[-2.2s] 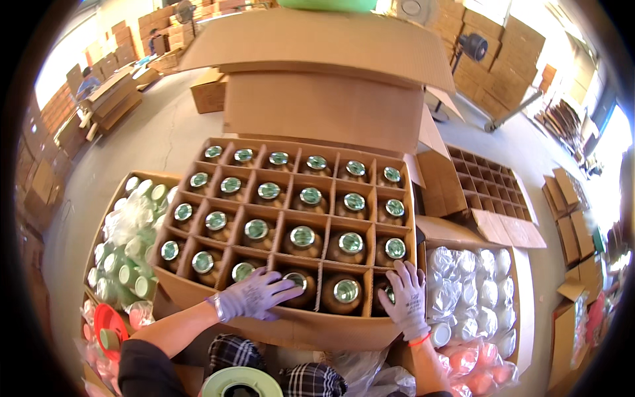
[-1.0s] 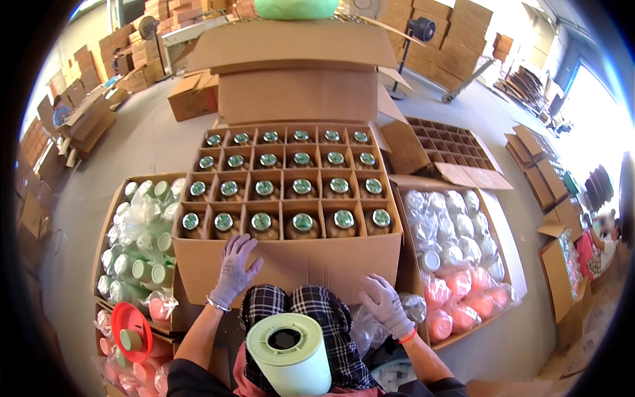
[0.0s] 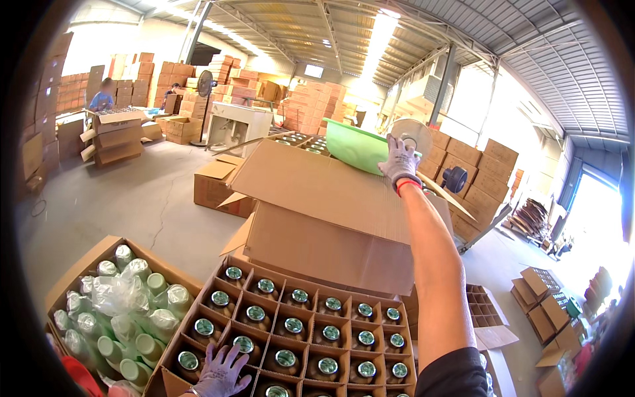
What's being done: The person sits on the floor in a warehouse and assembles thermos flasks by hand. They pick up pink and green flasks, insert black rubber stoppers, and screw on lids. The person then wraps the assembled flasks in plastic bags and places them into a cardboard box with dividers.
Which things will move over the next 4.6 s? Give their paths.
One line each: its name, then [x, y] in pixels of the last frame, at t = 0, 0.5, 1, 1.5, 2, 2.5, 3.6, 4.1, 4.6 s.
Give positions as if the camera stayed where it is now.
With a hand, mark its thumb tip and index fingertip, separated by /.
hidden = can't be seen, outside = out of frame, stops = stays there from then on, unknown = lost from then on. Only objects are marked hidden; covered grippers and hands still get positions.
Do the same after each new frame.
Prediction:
green plastic basin of white rings: [365, 148] [368, 146] [369, 185] [343, 247] [407, 369] [407, 370] [446, 383] stops
handful of white plastic rings: hidden hidden hidden hidden hidden hidden hidden [464, 383] [349, 344]
left hand: [250, 378]/[245, 356] [248, 377]/[245, 355] [311, 264]/[315, 257] [307, 290]/[316, 280] outside/[378, 388] outside [418, 382]/[417, 375] outside/[378, 396] [328, 350]/[330, 351]
right hand: [381, 164]/[389, 135] [378, 168]/[387, 158] [391, 230]/[399, 222] [369, 325]/[375, 308] outside/[405, 363] outside/[387, 377] outside/[434, 390] [457, 382]/[462, 376] [356, 345]/[360, 337]

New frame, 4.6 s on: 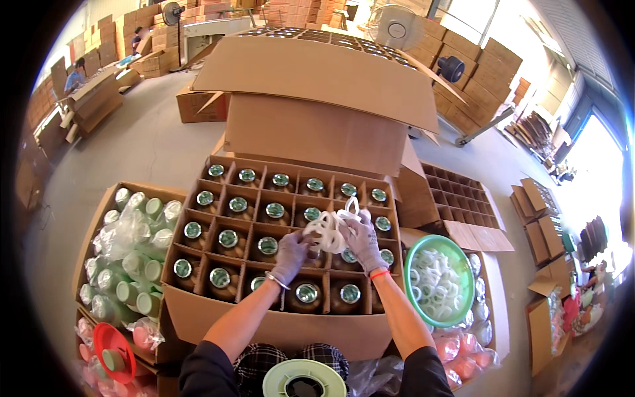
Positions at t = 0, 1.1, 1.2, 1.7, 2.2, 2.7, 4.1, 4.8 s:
white plastic ring: hidden hidden hidden hidden [217, 260] [222, 279] stops
white plastic ring: hidden [305, 232] [305, 232] [305, 232] [305, 232] [305, 232] [302, 233] [267, 247]
left hand: [310, 236]/[313, 237] [254, 294]/[258, 287] [258, 302]/[261, 295] [266, 297]/[268, 275] [219, 273]/[217, 268] [220, 295]/[221, 286] [296, 243]/[297, 240] [262, 247]/[256, 244]
right hand: [339, 229]/[343, 220] [315, 292]/[312, 294] [317, 295]/[312, 295] [312, 294]/[307, 294] [314, 296]/[313, 297] [317, 292]/[318, 283] [320, 268]/[322, 257] [330, 248]/[335, 237]

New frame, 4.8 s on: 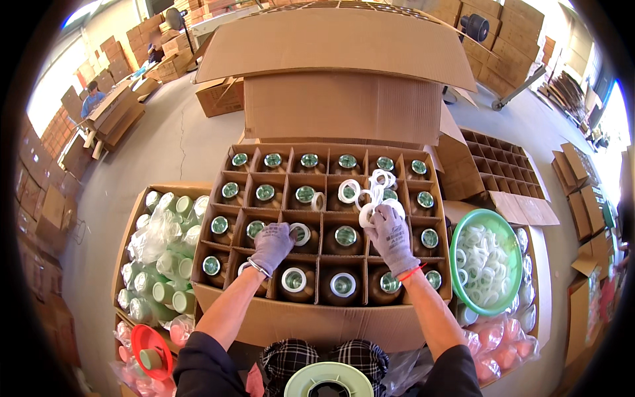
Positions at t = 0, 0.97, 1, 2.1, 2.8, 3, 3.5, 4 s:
small stack of white plastic rings: [370, 215] [362, 227] [358, 231] [341, 281] [345, 284] [344, 281] [355, 276] [354, 287]
left hand: [293, 234]/[288, 232] [311, 236]/[306, 223] [321, 242]/[317, 225] [334, 286]/[338, 284] [339, 288]/[341, 284] [347, 281]/[349, 280] [354, 279]/[358, 276] [358, 290]/[359, 285]
right hand: [367, 230]/[372, 218] [377, 222]/[373, 224] [373, 225]/[370, 227] [398, 284]/[401, 279] [400, 284]/[402, 281] [404, 282]/[412, 275] [402, 281]/[403, 265] [377, 309]/[392, 278]

